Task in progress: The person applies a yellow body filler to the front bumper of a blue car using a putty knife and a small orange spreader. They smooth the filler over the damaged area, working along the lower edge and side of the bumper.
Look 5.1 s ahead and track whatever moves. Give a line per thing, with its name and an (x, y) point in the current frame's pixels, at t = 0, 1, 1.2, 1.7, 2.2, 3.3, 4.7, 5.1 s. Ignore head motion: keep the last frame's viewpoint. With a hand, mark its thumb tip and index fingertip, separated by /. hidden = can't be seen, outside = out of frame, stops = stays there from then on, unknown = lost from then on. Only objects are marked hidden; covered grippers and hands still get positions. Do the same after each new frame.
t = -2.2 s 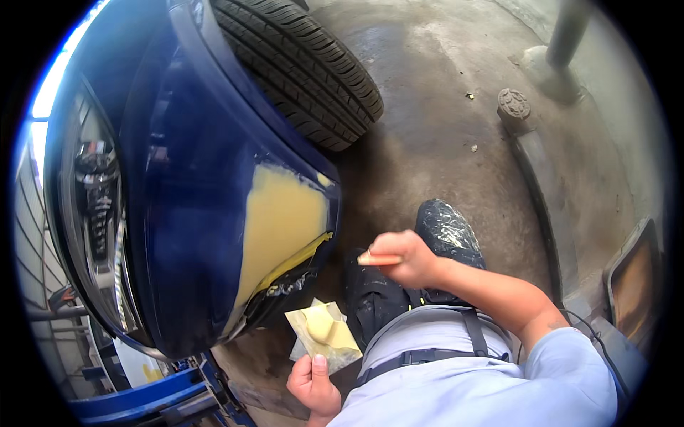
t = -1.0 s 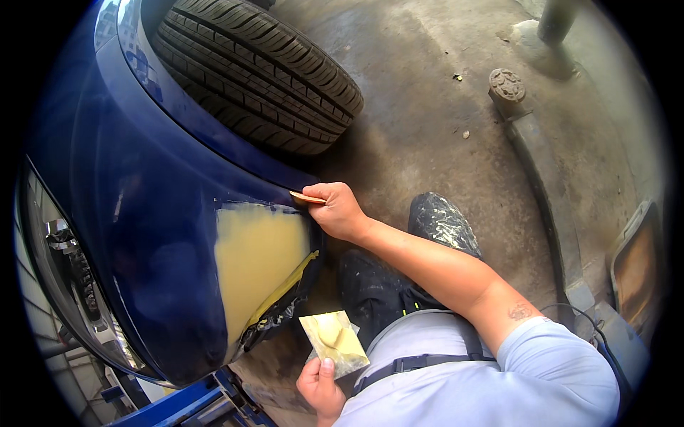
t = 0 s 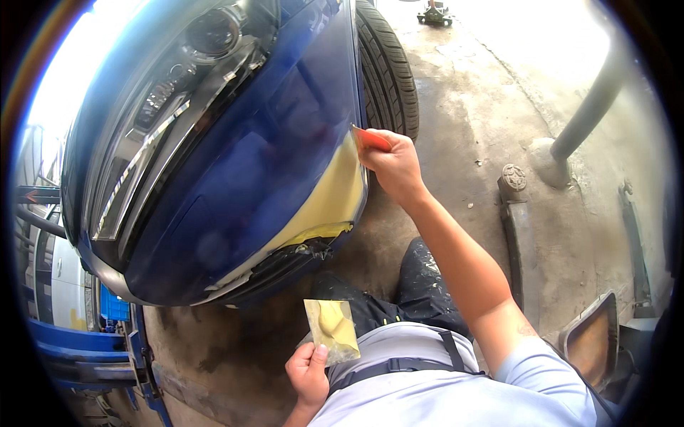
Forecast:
orange plastic spreader: (370, 140) (297, 241) (318, 257) (277, 338) (357, 231) (342, 210) (328, 328) (306, 336)
metal putty knives with yellow filler: (331, 329) (287, 341) (281, 340) (262, 332) (252, 336) (286, 342) (303, 325) (255, 344)
left hand: (322, 346)/(321, 361) (277, 354)/(283, 354) (272, 353)/(278, 357) (257, 350)/(258, 363) (242, 350)/(251, 351) (273, 354)/(283, 356) (294, 343)/(294, 359) (251, 363)/(260, 366)
right hand: (362, 152)/(355, 147) (298, 241)/(301, 250) (316, 256)/(315, 257) (284, 354)/(272, 349) (351, 238)/(345, 233) (336, 211)/(337, 210) (323, 337)/(329, 334) (306, 342)/(301, 340)

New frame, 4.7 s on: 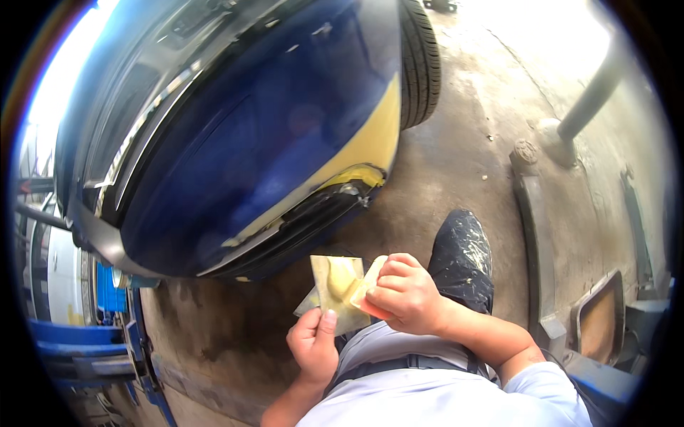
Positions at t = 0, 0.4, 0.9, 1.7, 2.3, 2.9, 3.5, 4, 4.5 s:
orange plastic spreader: (372, 288) (344, 303) (267, 247) (265, 244) (278, 227) (276, 234) (275, 240) (264, 239) (260, 240)
metal putty knives with yellow filler: (338, 291) (280, 318) (275, 327) (277, 324) (283, 324) (288, 324) (286, 326) (290, 323) (293, 324)
left hand: (328, 314)/(326, 334) (276, 343)/(286, 346) (269, 344)/(274, 342) (270, 340)/(275, 340) (275, 339)/(279, 337) (280, 339)/(285, 339) (279, 339)/(285, 343) (281, 337)/(286, 343) (285, 338)/(289, 349)
right hand: (366, 300)/(374, 296) (343, 311)/(339, 307) (265, 267)/(256, 254) (256, 260)/(252, 249) (277, 249)/(267, 237) (269, 253)/(264, 242) (270, 260)/(262, 252) (258, 257)/(258, 252) (260, 261)/(260, 253)

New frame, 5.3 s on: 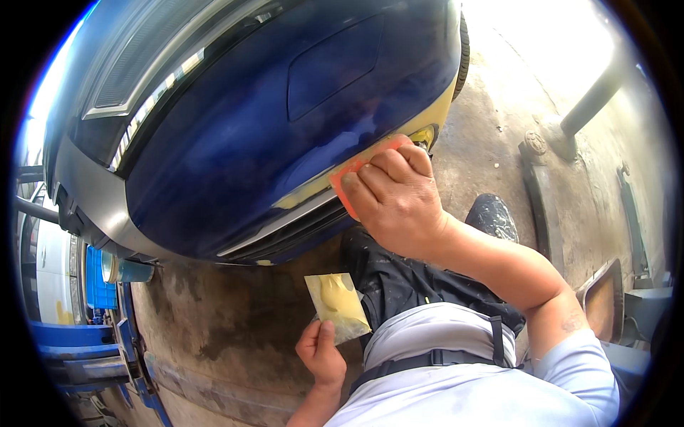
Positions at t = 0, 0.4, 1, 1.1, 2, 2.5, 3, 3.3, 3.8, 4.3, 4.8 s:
orange plastic spreader: (367, 171) (385, 159) (403, 154) (407, 154) (411, 139) (445, 142) (428, 145) (400, 147) (437, 147) (423, 141) (412, 159)
right hand: (359, 196)/(354, 181) (376, 185)/(376, 172) (395, 172)/(394, 165) (399, 175)/(398, 167) (407, 167)/(403, 153) (435, 153)/(429, 148) (423, 142)/(413, 133) (385, 159)/(379, 154) (425, 150)/(422, 152) (412, 155)/(406, 140) (404, 172)/(402, 156)

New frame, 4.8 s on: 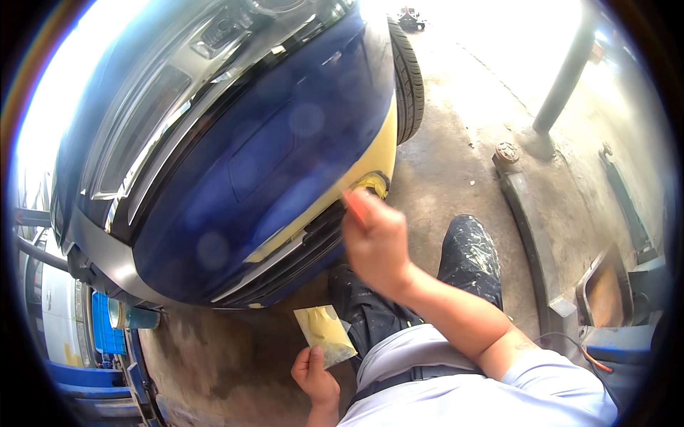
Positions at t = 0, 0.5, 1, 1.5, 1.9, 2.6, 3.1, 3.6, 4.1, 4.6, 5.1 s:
orange plastic spreader: (355, 206) (327, 197) (397, 265) (325, 329) (322, 369) (418, 389) (362, 373) (228, 372) (261, 362) (304, 309) (297, 296)
metal putty knives with yellow filler: (325, 334) (340, 331) (357, 336) (336, 400) (315, 395) (264, 405) (200, 387) (214, 387) (227, 394) (235, 402) (245, 405)
left hand: (315, 350)/(320, 349) (330, 347)/(335, 351) (359, 355)/(371, 359) (337, 425)/(345, 419) (310, 412)/(315, 407) (252, 407)/(259, 405) (195, 397)/(198, 399) (204, 393)/(204, 396) (216, 402)/(217, 404) (226, 409)/(230, 407) (235, 410)/(239, 414)
right hand: (350, 218)/(345, 204) (343, 213)/(331, 197) (392, 271)/(387, 269) (328, 311)/(312, 319) (329, 372)/(317, 369) (407, 395)/(406, 386) (365, 382)/(368, 376) (241, 387)/(231, 385) (264, 367)/(260, 364) (302, 310)/(301, 310) (295, 302)/(290, 299)

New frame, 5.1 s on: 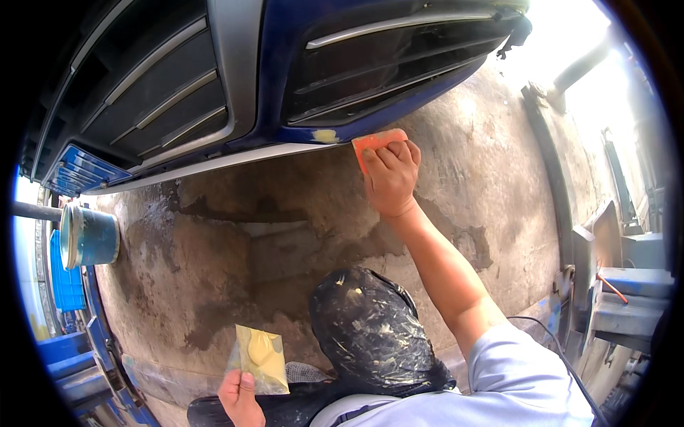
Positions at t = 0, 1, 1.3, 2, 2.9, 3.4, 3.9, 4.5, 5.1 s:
orange plastic spreader: (376, 147) (369, 156) (343, 150) (339, 141) (349, 210) (314, 280) (89, 379) hidden hidden
metal putty knives with yellow filler: (260, 359) (267, 357) (266, 357) (267, 354) (245, 348) (193, 332) (217, 385) hidden hidden
left hand: (245, 372)/(251, 377) (253, 371)/(258, 371) (254, 369)/(259, 368) (255, 367)/(258, 366) (233, 365)/(238, 369) (196, 350)/(201, 353) (218, 400)/(227, 397) unknown
right hand: (368, 159)/(365, 151) (363, 171)/(358, 161) (341, 163)/(338, 152) (343, 155)/(336, 142) (349, 210)/(335, 199) (330, 289)/(307, 283) outside unknown

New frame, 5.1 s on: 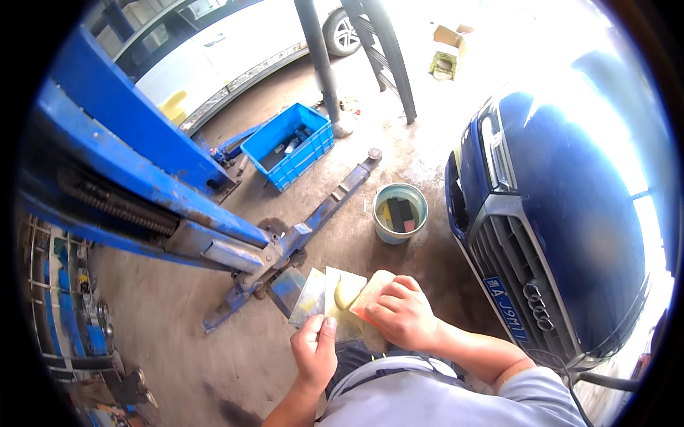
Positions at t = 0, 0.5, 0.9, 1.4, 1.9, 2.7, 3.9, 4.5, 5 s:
orange plastic spreader: (372, 295) (365, 206) (401, 172) (451, 191) (432, 143) (392, 148) (409, 225) (437, 194) (443, 195)
metal putty knives with yellow filler: (339, 302) (289, 173) (349, 121) (432, 99) (464, 79) (485, 109) (425, 201) (415, 203) (419, 200)
left hand: (330, 318)/(329, 329) (277, 177)/(278, 189) (338, 115)/(341, 122) (424, 91)/(422, 96) (459, 72)/(457, 76) (479, 97)/(476, 101) (421, 192)/(421, 192) (411, 196)/(410, 197) (414, 194)/(414, 194)
right hand: (374, 318)/(369, 313) (362, 221)/(360, 216) (399, 176)/(398, 174) (447, 188)/(444, 188) (432, 144)/(437, 148) (391, 148)/(395, 155) (420, 222)/(423, 224) (436, 193)/(438, 195) (440, 191)/(443, 192)

